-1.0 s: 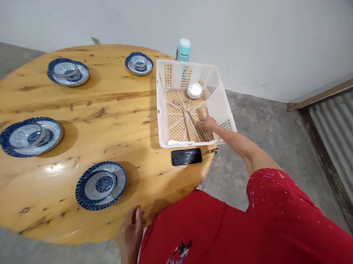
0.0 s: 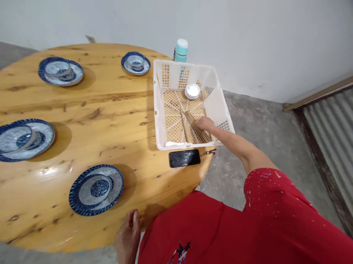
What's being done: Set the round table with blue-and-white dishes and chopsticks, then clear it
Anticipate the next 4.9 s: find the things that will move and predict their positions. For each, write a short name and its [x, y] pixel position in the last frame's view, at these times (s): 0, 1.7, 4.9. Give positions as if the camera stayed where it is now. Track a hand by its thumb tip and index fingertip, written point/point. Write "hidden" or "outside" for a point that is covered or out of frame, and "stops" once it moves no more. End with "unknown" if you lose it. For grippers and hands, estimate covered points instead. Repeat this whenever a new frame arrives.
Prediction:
bundle of wooden chopsticks: hidden [197, 128] [151, 185]
left hand: [138, 214]/[138, 213] [136, 218]/[137, 217] [157, 193]/[153, 196]

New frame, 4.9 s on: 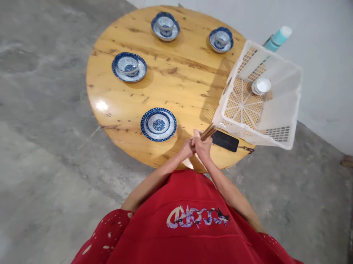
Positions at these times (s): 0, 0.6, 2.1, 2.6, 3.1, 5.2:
bundle of wooden chopsticks: [203, 137] [200, 139] [257, 113] [258, 115] [259, 116] [250, 114]
stack of small white saucers: [261, 87] [261, 87] [261, 87] [261, 87] [261, 87] [266, 60]
left hand: [200, 147]/[197, 147] [200, 153]/[196, 159] [245, 113]/[239, 110] [245, 110]/[241, 107] [246, 109]/[241, 107] [266, 49]/[262, 50]
right hand: [195, 131]/[198, 141] [195, 126]/[199, 137] [245, 114]/[245, 115] unknown

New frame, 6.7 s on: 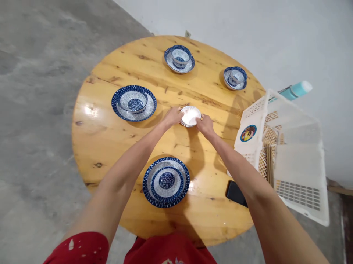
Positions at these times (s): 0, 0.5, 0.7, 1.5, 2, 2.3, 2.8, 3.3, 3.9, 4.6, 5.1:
small white saucer: hidden [191, 113] [193, 127] [203, 202] [199, 202] [202, 202] [201, 200] stops

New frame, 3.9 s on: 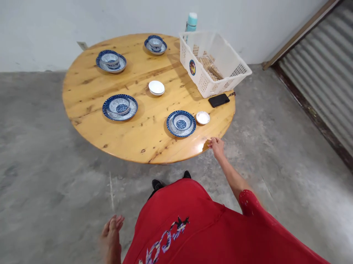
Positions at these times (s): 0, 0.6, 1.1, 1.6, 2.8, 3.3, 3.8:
small white saucer: hidden hidden hidden hidden [157, 95] [147, 119] [147, 121]
left hand: [116, 217]/[117, 217] [75, 215]/[80, 211] [52, 194]/[59, 193] [44, 158]/[52, 159] [131, 86]/[134, 90] [125, 90]/[129, 93] [123, 91]/[127, 94]
right hand: [212, 138]/[210, 140] [170, 148]/[169, 148] [159, 101]/[159, 102] unknown

